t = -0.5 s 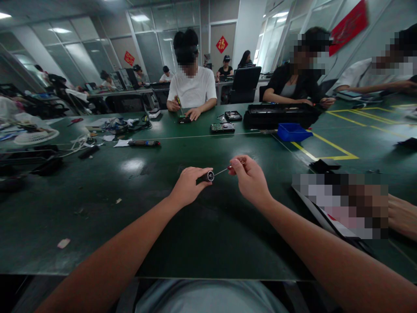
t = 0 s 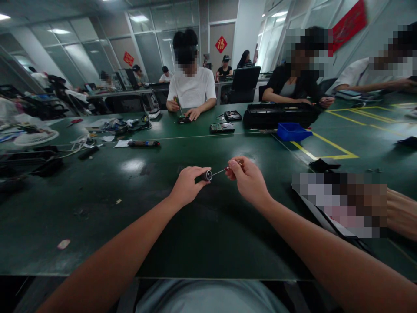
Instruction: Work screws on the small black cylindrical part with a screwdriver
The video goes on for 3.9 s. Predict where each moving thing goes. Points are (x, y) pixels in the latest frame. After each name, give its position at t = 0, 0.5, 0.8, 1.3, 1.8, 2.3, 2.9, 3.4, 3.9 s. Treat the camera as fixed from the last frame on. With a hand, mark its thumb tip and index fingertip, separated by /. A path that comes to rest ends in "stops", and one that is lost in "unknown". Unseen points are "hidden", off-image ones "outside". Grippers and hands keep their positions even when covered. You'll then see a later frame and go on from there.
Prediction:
black cylindrical part with silver rim: (205, 177) (204, 176) (204, 177) (204, 177) (204, 179) (203, 176) (198, 174) (189, 171) (180, 168)
small round dark insert: hidden hidden hidden hidden (208, 179) (210, 189) (210, 189) (207, 190) hidden
left hand: (208, 181)/(211, 169) (208, 181)/(211, 169) (208, 182)/(211, 170) (207, 182)/(210, 170) (207, 183)/(211, 171) (207, 182)/(208, 170) (207, 175)/(204, 174) (210, 194)/(210, 190) (191, 168)/(191, 167)

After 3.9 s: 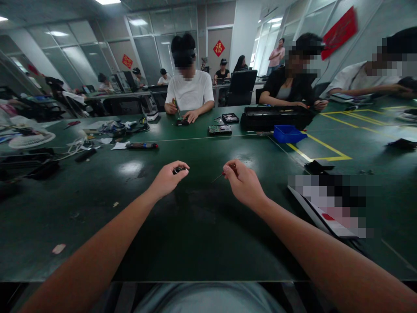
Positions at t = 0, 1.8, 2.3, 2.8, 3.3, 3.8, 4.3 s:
black cylindrical part with silver rim: hidden hidden hidden (96, 168) (198, 180) (206, 180) (203, 176)
right hand: (225, 166)/(223, 170) (223, 168)/(222, 172) (222, 168)/(221, 173) (222, 169)/(221, 173) (223, 168)/(222, 172) (224, 168)/(223, 171) (234, 163)/(230, 162)

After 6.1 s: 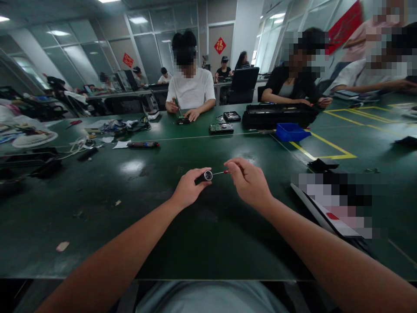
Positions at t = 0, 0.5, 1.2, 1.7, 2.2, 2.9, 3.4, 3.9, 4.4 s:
right hand: (230, 163)/(224, 167) (230, 164)/(228, 159) (236, 156)/(234, 163) (236, 157)/(232, 162) (232, 159)/(230, 166) (227, 169)/(223, 172) (228, 166)/(223, 172) (233, 159)/(228, 164) (238, 155)/(234, 163)

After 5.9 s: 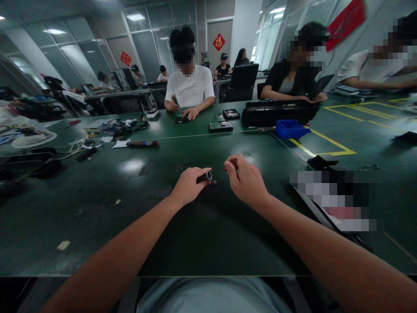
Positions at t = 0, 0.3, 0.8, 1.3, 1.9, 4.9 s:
black cylindrical part with silver rim: (205, 177) (199, 168) (199, 175) (204, 177) (175, 161) hidden
left hand: (210, 181)/(212, 169) (204, 173)/(203, 163) (207, 176)/(205, 171) (208, 179)/(208, 172) (174, 152)/(176, 154) unknown

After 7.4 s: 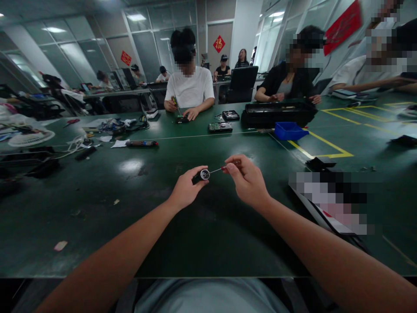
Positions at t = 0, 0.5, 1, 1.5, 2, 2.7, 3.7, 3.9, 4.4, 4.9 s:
right hand: (229, 165)/(226, 164) (223, 165)/(230, 173) (222, 172)/(224, 171) (223, 168)/(220, 175) (225, 168)/(219, 170) (230, 157)/(227, 166) (221, 166)/(231, 175) (220, 169)/(224, 171) (225, 165)/(219, 174) (224, 165)/(220, 175)

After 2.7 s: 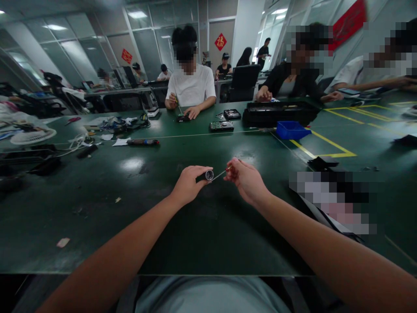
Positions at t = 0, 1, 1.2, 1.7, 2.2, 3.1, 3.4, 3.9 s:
right hand: (232, 156)/(229, 165) (223, 165)/(232, 174) (222, 168)/(226, 170) (227, 163)/(221, 172) (226, 164)/(222, 174) (232, 157)/(227, 163) (235, 153)/(232, 163) (233, 157)/(229, 162)

